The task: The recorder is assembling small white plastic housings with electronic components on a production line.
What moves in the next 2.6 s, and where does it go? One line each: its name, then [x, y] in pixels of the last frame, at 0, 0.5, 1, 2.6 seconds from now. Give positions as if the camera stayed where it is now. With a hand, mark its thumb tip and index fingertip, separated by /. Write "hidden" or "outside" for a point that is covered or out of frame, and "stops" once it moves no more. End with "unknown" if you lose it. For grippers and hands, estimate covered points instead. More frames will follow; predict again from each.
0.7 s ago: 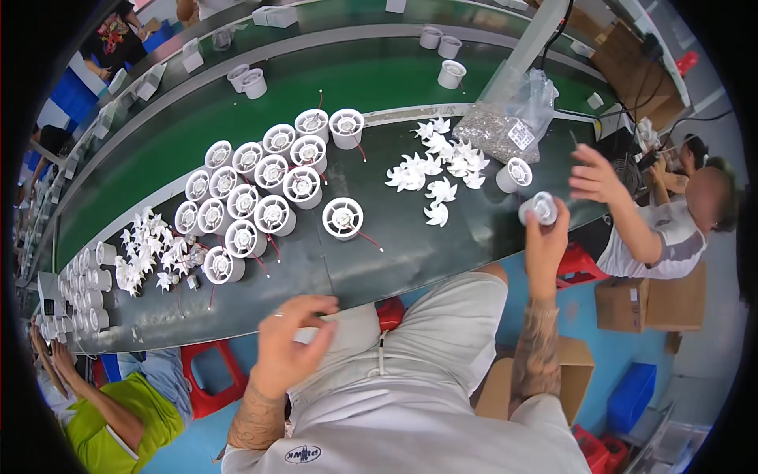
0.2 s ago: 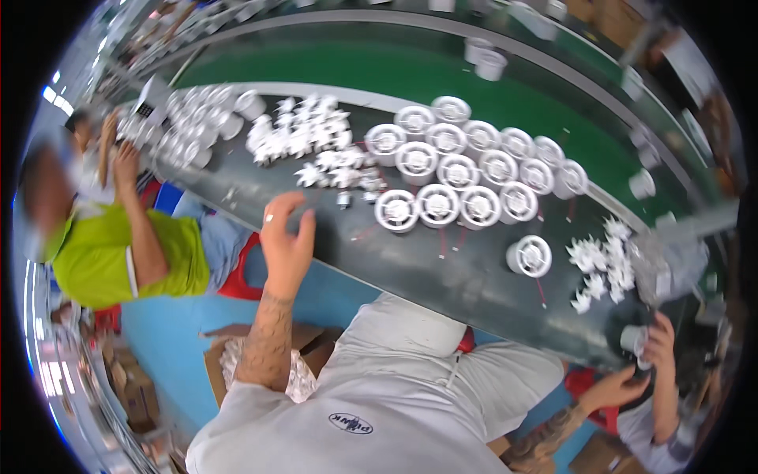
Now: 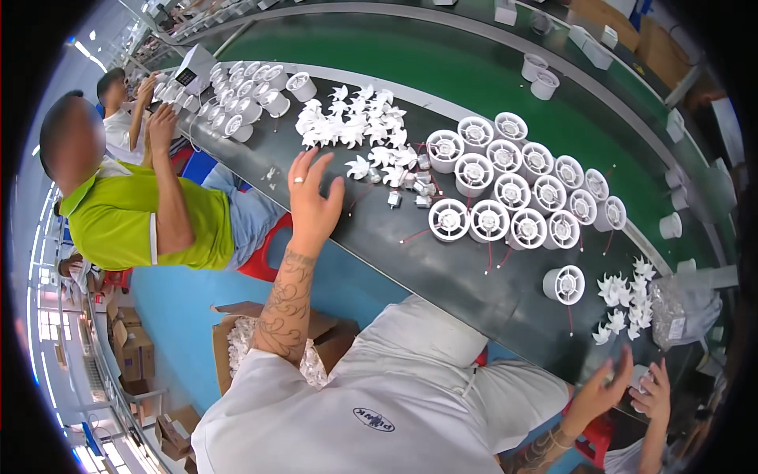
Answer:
white cylindrical housing with red wire: [564, 284] [566, 279] [565, 278] [530, 342]
left hand: [339, 180]/[333, 159] [353, 166]/[346, 165] [346, 170]/[345, 164] [500, 354]/[475, 342]
right hand: [616, 365]/[632, 354] [555, 295]/[577, 277] [554, 285]/[567, 279] [560, 348]/[540, 315]

